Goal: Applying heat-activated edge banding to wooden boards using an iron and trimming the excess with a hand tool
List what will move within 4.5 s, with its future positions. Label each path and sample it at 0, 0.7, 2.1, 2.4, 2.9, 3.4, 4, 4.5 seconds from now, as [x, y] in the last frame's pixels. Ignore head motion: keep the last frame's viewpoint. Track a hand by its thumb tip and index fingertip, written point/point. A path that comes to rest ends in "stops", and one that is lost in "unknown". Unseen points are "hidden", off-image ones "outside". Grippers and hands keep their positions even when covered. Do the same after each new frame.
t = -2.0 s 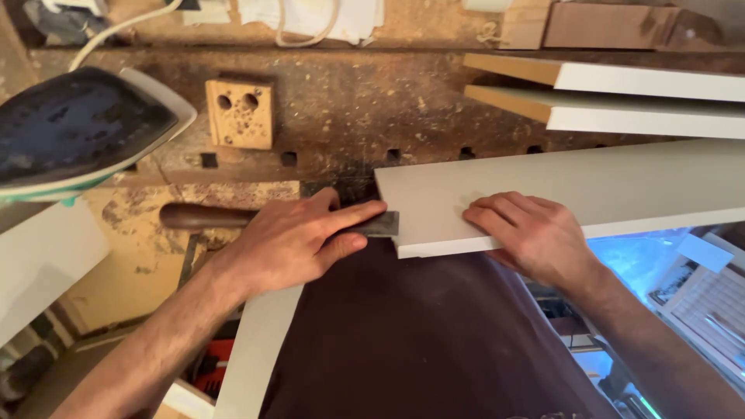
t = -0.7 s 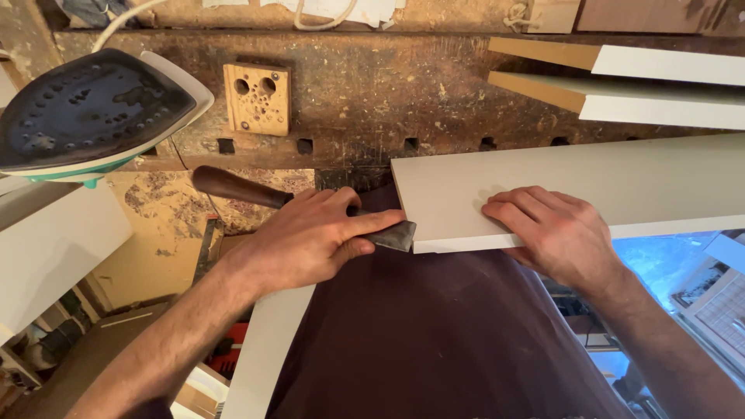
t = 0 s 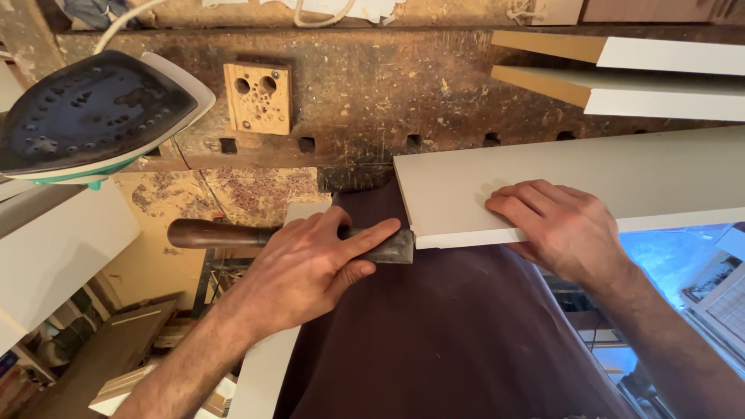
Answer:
wide chisel with dark wooden handle: [291, 239] [288, 224] [343, 146] [356, 116] stops
white edge-banded board: [576, 186] [575, 183] [614, 202] [658, 214] [652, 218] [687, 248] outside outside
left hand: [373, 270]/[396, 222] [374, 259]/[400, 216] [399, 123]/[374, 69] [397, 83]/[396, 67] [447, 169]/[434, 144] [404, 278]/[411, 231] [682, 261]/[693, 263] [658, 307]/[677, 306]
right hand: [513, 246]/[492, 204] [507, 241]/[492, 203] [505, 249]/[517, 227] [507, 257]/[523, 238] [506, 252]/[518, 231] [518, 265]/[524, 241] outside outside

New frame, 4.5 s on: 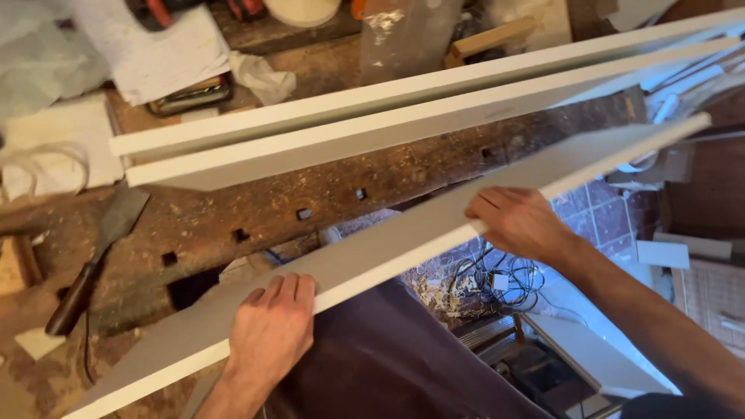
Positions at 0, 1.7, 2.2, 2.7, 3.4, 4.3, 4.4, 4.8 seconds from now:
white edge-banded board: [390, 250] [338, 316] [309, 313] [212, 362] outside outside outside outside
left hand: [292, 302]/[298, 293] outside outside outside outside outside outside outside

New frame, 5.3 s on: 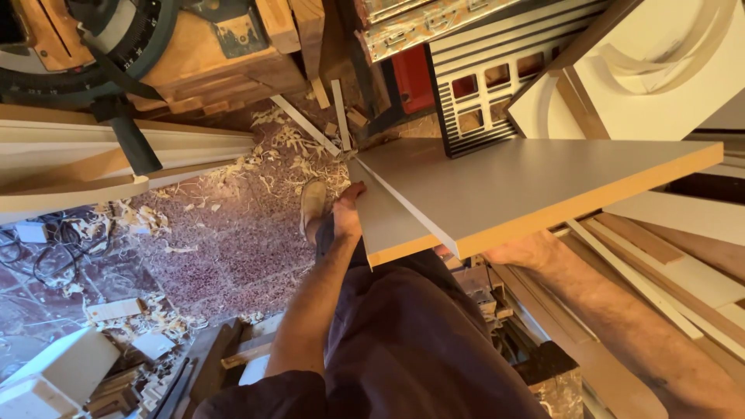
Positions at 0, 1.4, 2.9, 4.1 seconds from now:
white edge-banded board: [393, 223] [402, 162] stops
left hand: [360, 193]/[368, 184] [326, 317]/[329, 298] outside outside
right hand: [465, 217]/[478, 219] outside outside outside

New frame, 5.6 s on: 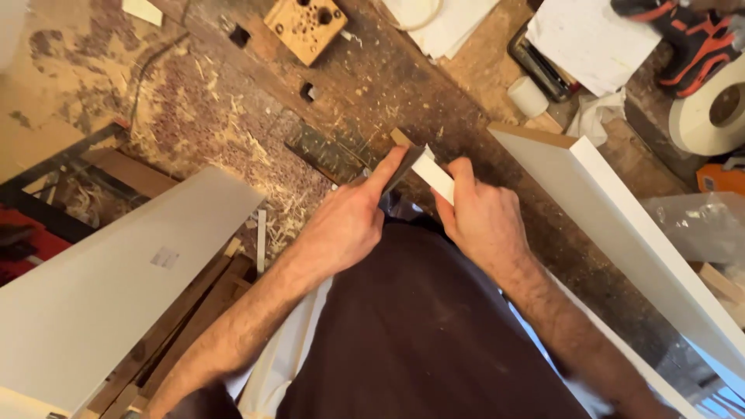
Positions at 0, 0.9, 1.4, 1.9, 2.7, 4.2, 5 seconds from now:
wide chisel with dark wooden handle: [367, 207] [480, 286] [484, 262] [307, 229] [303, 119] [353, 108] [374, 103]
white edge-banded board: [512, 256] [547, 309] [558, 298] [584, 309] [532, 233] [561, 208] [552, 231]
left hand: [376, 211]/[402, 144] [479, 269]/[438, 219] [511, 238]/[489, 217] [420, 222]/[428, 181] [354, 139]/[409, 157] [417, 111]/[418, 59] [433, 85]/[430, 78]
right hand: [439, 194]/[453, 177] [469, 206]/[444, 181] [479, 205]/[452, 180] [469, 227]/[473, 181] [438, 213]/[443, 199] [433, 175]/[428, 151] [411, 177]/[414, 181]

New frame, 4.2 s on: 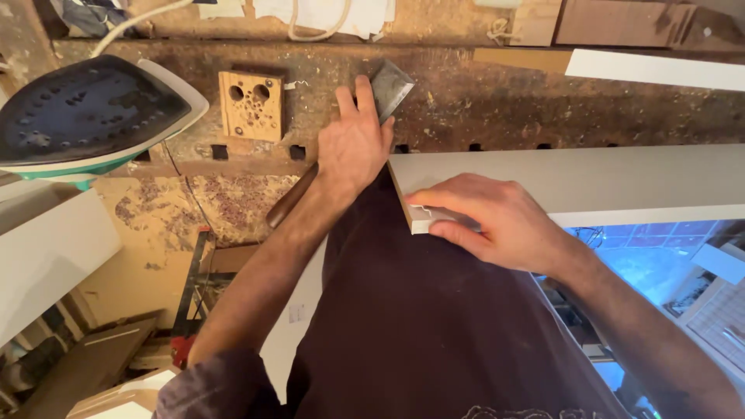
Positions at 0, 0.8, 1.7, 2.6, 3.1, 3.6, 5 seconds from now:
wide chisel with dark wooden handle: [340, 145] [355, 121] [363, 134] stops
white edge-banded board: [582, 186] [592, 186] [584, 156] [495, 201] [599, 171] [406, 124] [295, 308]
left hand: [391, 124]/[359, 80] [392, 77]/[384, 78] [725, 244]/[743, 240] outside [495, 414]/[494, 410] outside outside
right hand: [432, 225]/[415, 203] [414, 239]/[419, 238] [612, 259]/[611, 264] outside unknown

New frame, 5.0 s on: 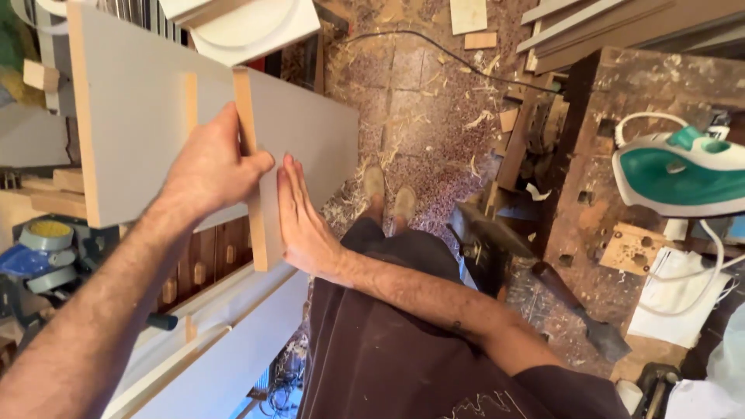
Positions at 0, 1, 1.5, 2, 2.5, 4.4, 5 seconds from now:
white edge-banded board: [297, 145] [324, 140] [316, 107] [333, 90] stops
white board with bare edges: [239, 355] [239, 355] [239, 355] [239, 355] [185, 397] outside outside
left hand: [272, 156]/[252, 132] [250, 105]/[234, 82] [192, 141]/[179, 119] [256, 372]/[240, 363] outside outside outside
right hand: [289, 235]/[282, 173] [240, 196]/[272, 134] [260, 202]/[271, 145] [341, 243]/[348, 206] [337, 320]/[344, 305] outside outside

